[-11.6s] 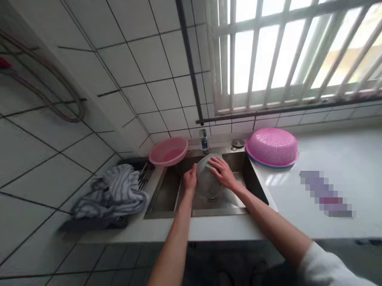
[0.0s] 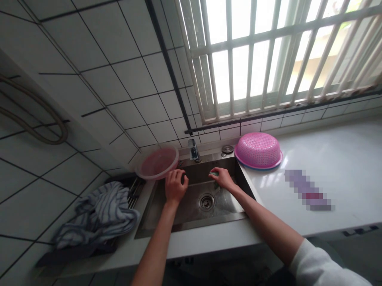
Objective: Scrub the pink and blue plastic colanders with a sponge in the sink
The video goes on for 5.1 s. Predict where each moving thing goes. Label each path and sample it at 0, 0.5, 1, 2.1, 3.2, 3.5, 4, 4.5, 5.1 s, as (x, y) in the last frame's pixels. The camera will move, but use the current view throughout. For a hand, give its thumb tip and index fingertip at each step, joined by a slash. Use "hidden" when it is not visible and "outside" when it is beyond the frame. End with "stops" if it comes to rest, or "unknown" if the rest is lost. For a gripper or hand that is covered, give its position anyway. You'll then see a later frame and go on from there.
green sponge cloth: (215, 181) (265, 164) (274, 159) hidden (229, 189) (231, 188) hidden hidden hidden
pink plastic colander: (258, 150) (258, 149) (260, 146) (207, 181) (201, 182) (202, 182) (205, 182) (207, 185) (205, 185)
left hand: (185, 177)/(185, 173) (188, 183)/(189, 183) (189, 184)/(190, 184) (178, 178)/(180, 178) (191, 145)/(196, 141) (190, 148)/(191, 141) (196, 182)/(194, 171) (195, 183)/(193, 174) (195, 185)/(193, 173)
right hand: (210, 175)/(210, 173) (248, 161)/(247, 163) (256, 156)/(255, 154) (230, 173)/(233, 175) (218, 175)/(220, 176) (219, 175)/(220, 176) (218, 176)/(219, 176) (225, 180)/(225, 180) (221, 180)/(218, 176)

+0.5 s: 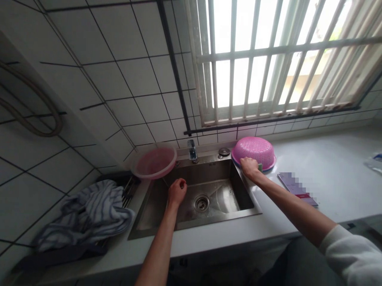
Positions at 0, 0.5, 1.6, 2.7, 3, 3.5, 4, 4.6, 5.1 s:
green sponge cloth: (260, 167) (268, 162) hidden (226, 190) (227, 190) hidden hidden hidden hidden
pink plastic colander: (254, 153) (256, 149) (206, 181) (199, 182) (200, 183) (203, 183) (204, 186) stops
left hand: (185, 184)/(186, 184) (186, 185)/(187, 185) (176, 179)/(177, 179) (190, 146)/(195, 143) (189, 148)/(190, 142) (193, 183)/(191, 172) (192, 184)/(190, 176) stops
right hand: (244, 163)/(243, 165) (252, 159)/(251, 157) (228, 174)/(231, 176) (215, 177)/(217, 178) (216, 177)/(218, 178) (215, 178)/(216, 177) (221, 182)/(222, 182) (218, 182)/(215, 178) (219, 184)/(220, 183)

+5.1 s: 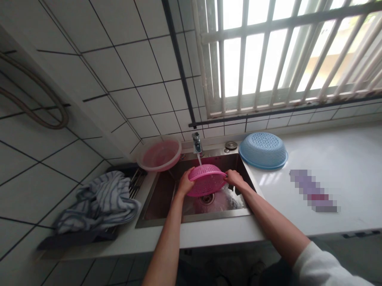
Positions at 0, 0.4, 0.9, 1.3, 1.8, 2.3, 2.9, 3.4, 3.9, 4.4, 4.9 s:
green sponge cloth: hidden hidden hidden hidden hidden hidden hidden (226, 178) (218, 178) (227, 167) (225, 167)
pink plastic colander: (206, 180) (207, 182) (207, 179) (207, 179) (205, 179) (202, 174) (209, 184) (216, 182) (213, 175) (207, 179) (206, 180)
left hand: (195, 179)/(195, 168) (195, 178)/(194, 168) (194, 178)/(195, 168) (194, 177)/(194, 168) (188, 167)/(187, 157) (198, 144)/(200, 134) (206, 181)/(198, 162) (206, 174)/(204, 165) (197, 171)/(198, 167) (198, 173)/(194, 165) (201, 176)/(196, 165)
right hand: (224, 178)/(225, 177) (224, 174)/(226, 175) (224, 171)/(224, 172) (224, 171)/(224, 172) (223, 169)/(222, 168) (220, 166)/(219, 163) (222, 167)/(221, 167) (219, 165)/(221, 159) (220, 182)/(216, 177) (226, 161)/(225, 163) unknown

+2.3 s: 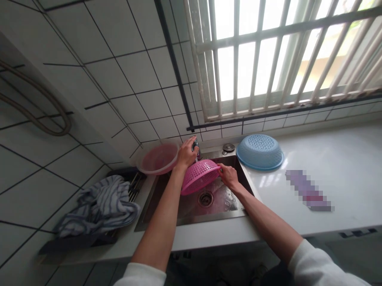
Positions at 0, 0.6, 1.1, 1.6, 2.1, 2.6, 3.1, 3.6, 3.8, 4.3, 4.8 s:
green sponge cloth: hidden hidden (224, 180) (217, 180) (224, 168) (223, 169) (222, 169) (215, 185) (219, 186) (214, 179) (226, 197)
pink plastic colander: (201, 176) (207, 186) (215, 184) (211, 177) (206, 182) (204, 182) (204, 183) (205, 186) (207, 186) (215, 185) (215, 187)
left hand: (196, 147)/(197, 137) (204, 183)/(196, 165) (204, 176)/(202, 167) (195, 173)/(196, 169) (197, 175)/(193, 167) (199, 178)/(195, 167) (200, 179)/(195, 168) (202, 180)/(198, 169) (202, 179)/(199, 169) (201, 176)/(201, 171) (202, 178)/(202, 172)
right hand: (218, 168)/(217, 165) (220, 169)/(219, 169) (217, 167)/(219, 161) (219, 184)/(214, 179) (224, 163)/(223, 165) unknown

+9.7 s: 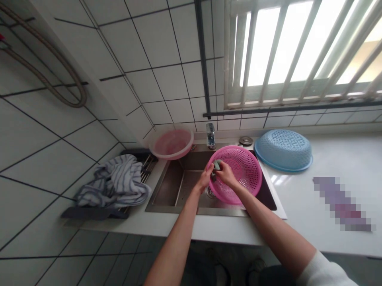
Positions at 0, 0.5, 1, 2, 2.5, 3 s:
green sponge cloth: (217, 166) (211, 176) (212, 174) (212, 170) (208, 177) (217, 163)
right hand: (215, 170)/(216, 167) (209, 178)/(209, 178) (211, 175)/(210, 175) (211, 173)/(210, 173) (209, 177)/(209, 176) (214, 167)/(214, 166)

